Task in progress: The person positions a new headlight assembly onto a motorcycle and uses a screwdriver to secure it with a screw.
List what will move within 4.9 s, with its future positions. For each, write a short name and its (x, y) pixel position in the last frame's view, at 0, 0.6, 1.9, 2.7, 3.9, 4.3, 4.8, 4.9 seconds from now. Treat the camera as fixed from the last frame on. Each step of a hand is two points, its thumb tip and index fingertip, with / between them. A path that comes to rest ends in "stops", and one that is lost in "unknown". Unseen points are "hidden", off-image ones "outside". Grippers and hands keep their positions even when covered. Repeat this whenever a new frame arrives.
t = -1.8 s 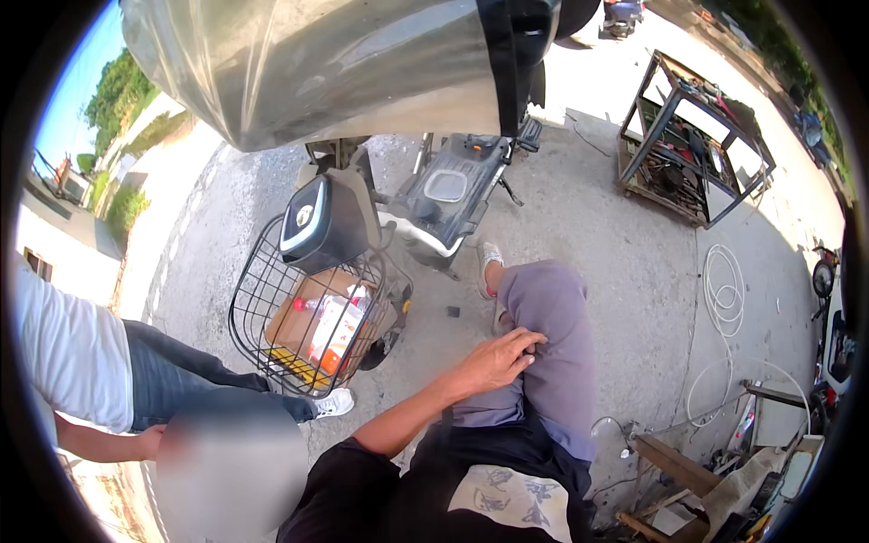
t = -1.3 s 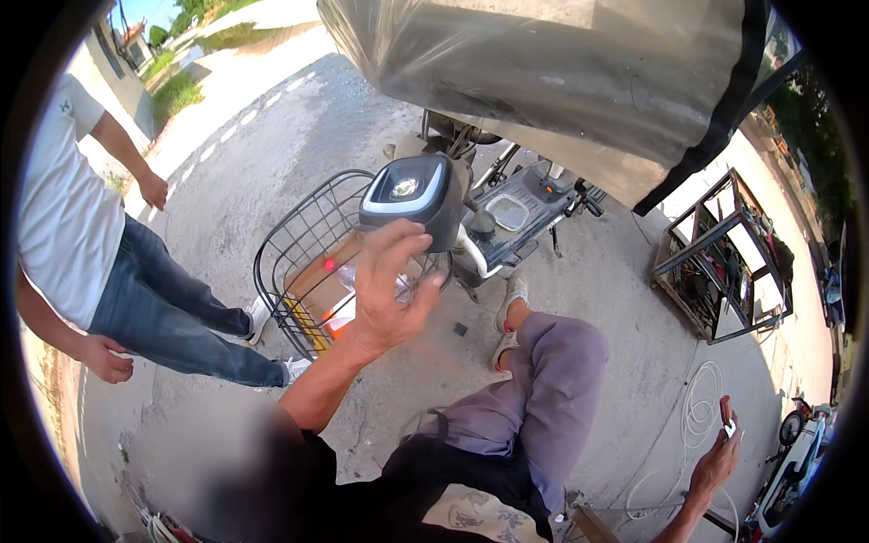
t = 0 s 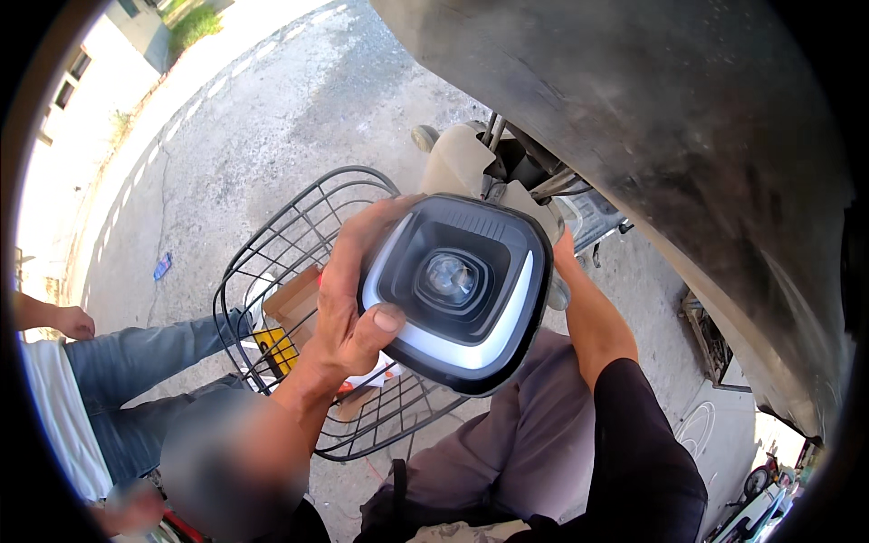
black square headlight with white trim: (456, 289) (467, 285) (468, 281) (472, 261) (465, 266) (467, 264) stops
left hand: (399, 310)/(401, 198) (409, 319)/(406, 202) (432, 343)/(413, 177) (441, 335)/(413, 176) (467, 358)/(447, 234) (476, 373)/(437, 190) (455, 357)/(431, 170) (456, 357)/(431, 170)
right hand: (540, 236)/(546, 226) (539, 226)/(547, 215) (498, 368)/(550, 236) (499, 352)/(560, 227) (480, 358)/(552, 227) (464, 364)/(543, 231) (441, 363)/(541, 235) (442, 364)/(541, 235)

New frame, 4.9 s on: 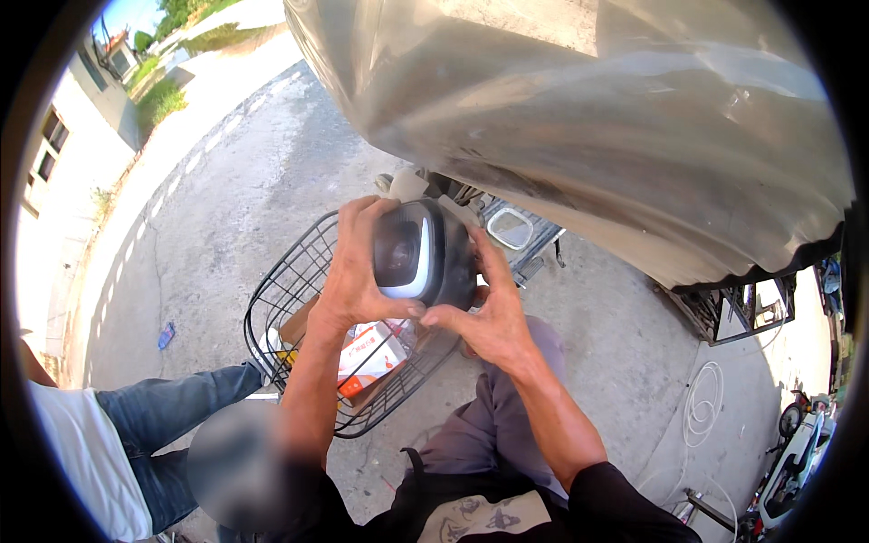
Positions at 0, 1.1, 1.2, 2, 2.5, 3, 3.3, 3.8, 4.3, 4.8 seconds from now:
black square headlight with white trim: (420, 255) (428, 260) (432, 259) (439, 257) (439, 261) (443, 262) (439, 263) (440, 253) (436, 262) (436, 263)
left hand: (428, 317)/(390, 202) (415, 306)/(402, 214) (422, 307)/(404, 216) (420, 303)/(399, 228) (434, 316)/(397, 228) (436, 320)/(407, 235) (425, 304)/(396, 219) (411, 299)/(392, 212) (423, 320)/(409, 222) (428, 325)/(404, 232)
right hand: (419, 322)/(471, 228) (466, 308)/(484, 234) (470, 306)/(485, 234) (458, 307)/(497, 239) (454, 307)/(502, 245) (454, 312)/(505, 245) (466, 306)/(494, 251) (484, 287)/(478, 253) (440, 330)/(492, 248) (441, 331)/(487, 248)

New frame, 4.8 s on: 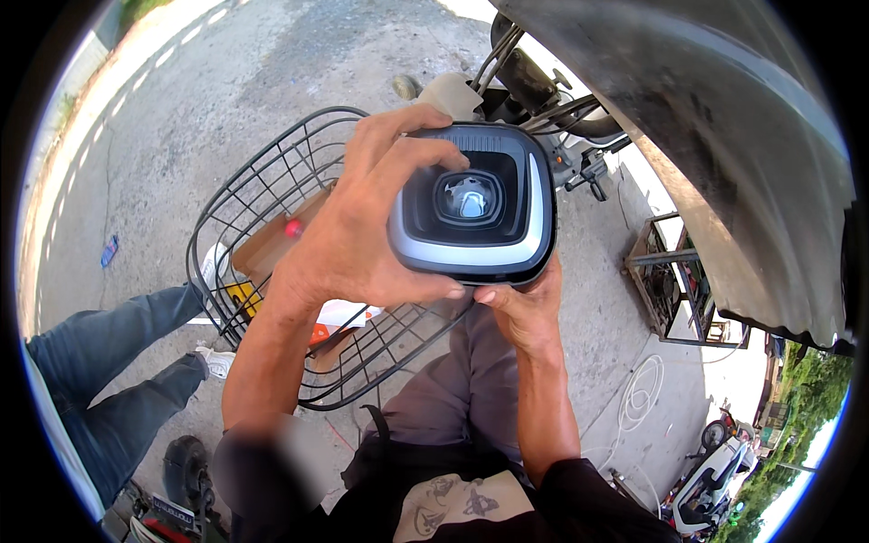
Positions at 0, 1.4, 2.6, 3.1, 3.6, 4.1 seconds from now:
black square headlight with white trim: (474, 204) (499, 196) (502, 204) (501, 202) (509, 198) (498, 200)
left hand: (454, 285)/(455, 154) (509, 263)/(481, 106) (515, 274)/(478, 133) (479, 277)/(505, 127) (486, 259)/(493, 134) (481, 258)/(492, 141)
right hand: (465, 294)/(520, 197) (474, 283)/(536, 179) (500, 297)/(538, 173) (523, 283)/(552, 173) (528, 266)/(552, 169) (518, 262)/(546, 171)

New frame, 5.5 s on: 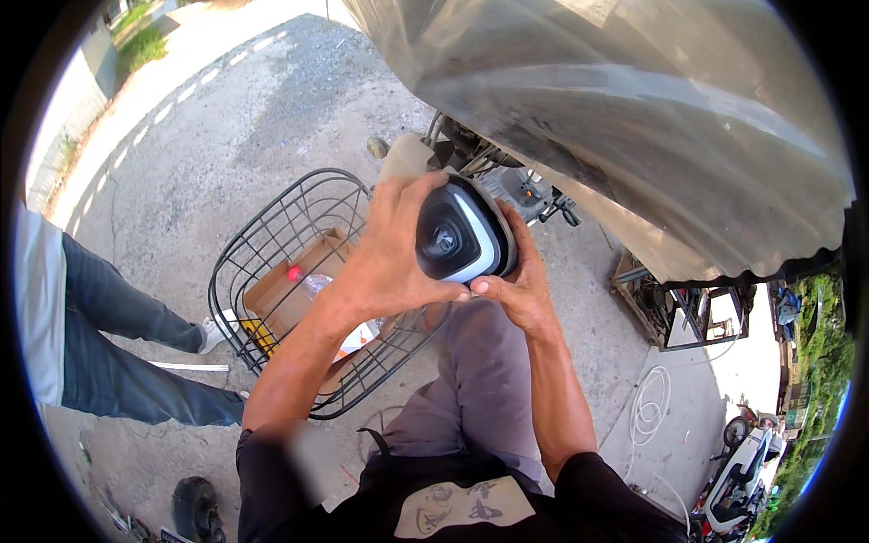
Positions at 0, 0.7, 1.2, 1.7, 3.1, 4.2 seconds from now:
black square headlight with white trim: (458, 233) (447, 231) (443, 228) (443, 234) (461, 227) (356, 174)
left hand: (461, 293)/(439, 175) (445, 272)/(450, 213) (447, 269)/(435, 261) (414, 291)/(408, 186) (453, 269)/(427, 185) (311, 170)/(361, 143)
right hand: (468, 282)/(498, 203) (445, 293)/(498, 208) (439, 296)/(498, 208) (431, 302)/(494, 207) (458, 273)/(505, 205) (437, 274)/(450, 227)

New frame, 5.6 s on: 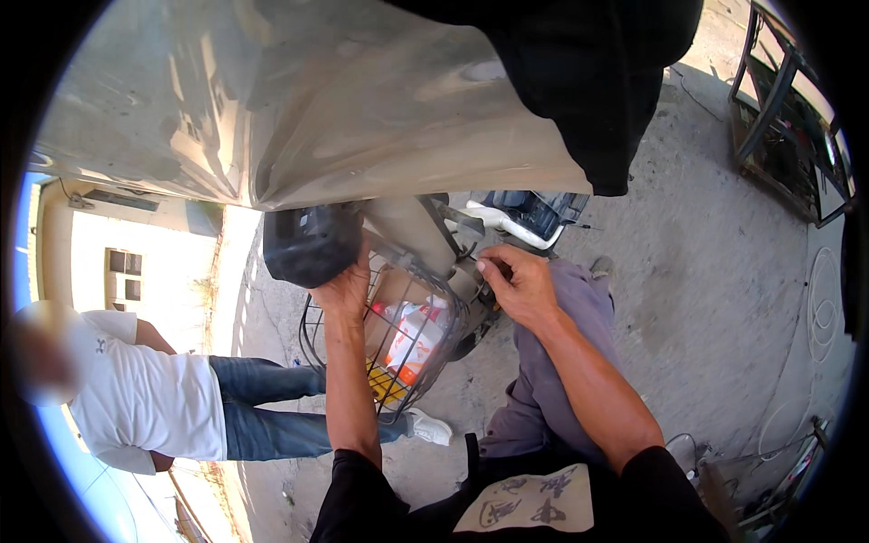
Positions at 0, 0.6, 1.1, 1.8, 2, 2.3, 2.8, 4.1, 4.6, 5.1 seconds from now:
black square headlight with white trim: (314, 242) (306, 240) (310, 242) (313, 249) (315, 251) (316, 252) (319, 255) (327, 247) (336, 232) (336, 231)
left hand: (293, 246)/(324, 212) (294, 242)/(327, 205) (298, 240)/(336, 211) (295, 246)/(334, 210) (294, 248)/(331, 211) (295, 248)/(327, 213) (293, 249)/(319, 215) (318, 238)/(336, 206) (300, 243)/(321, 203) (298, 254)/(316, 208)
right hand: (483, 266)/(483, 256) (478, 264)/(479, 255) (472, 266)/(474, 257) (474, 266)/(475, 257) (474, 267)/(474, 259) (473, 266)/(474, 259) (473, 266)/(474, 258) (474, 265)/(475, 251) (381, 186)/(375, 176) (392, 193)/(370, 185)

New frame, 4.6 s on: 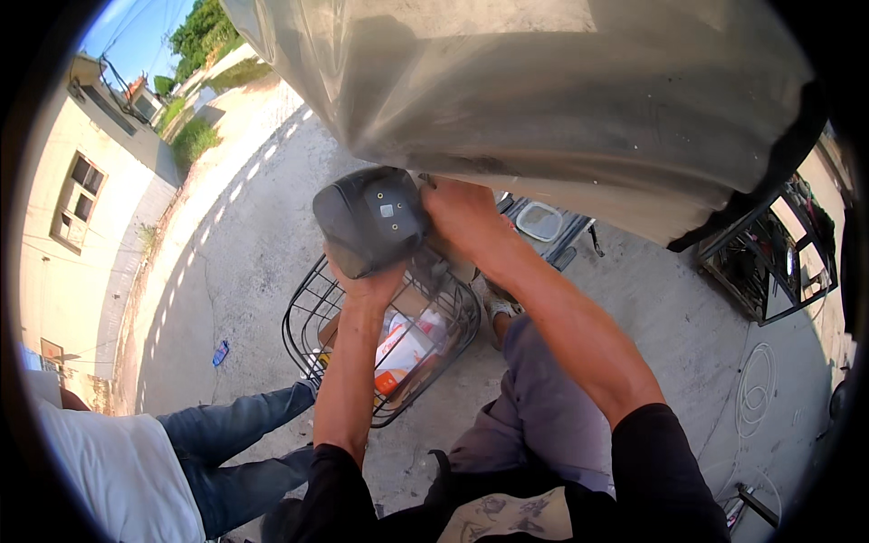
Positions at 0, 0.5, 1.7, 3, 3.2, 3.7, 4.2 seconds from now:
black square headlight with white trim: (371, 220) (379, 218) (404, 231) (387, 215) (394, 210) (392, 214) (400, 214)
left hand: (330, 217)/(365, 186) (329, 228)/(368, 188) (382, 273)/(343, 212) (407, 230)/(355, 201) (409, 225)/(364, 203) (395, 236)/(364, 192) (399, 233)/(372, 178)
right hand: (434, 193)/(429, 182) (446, 203)/(431, 188) (421, 256)/(461, 202) (412, 215)/(432, 204) (410, 208)/(431, 184) (405, 224)/(407, 190) (405, 214)/(411, 185)

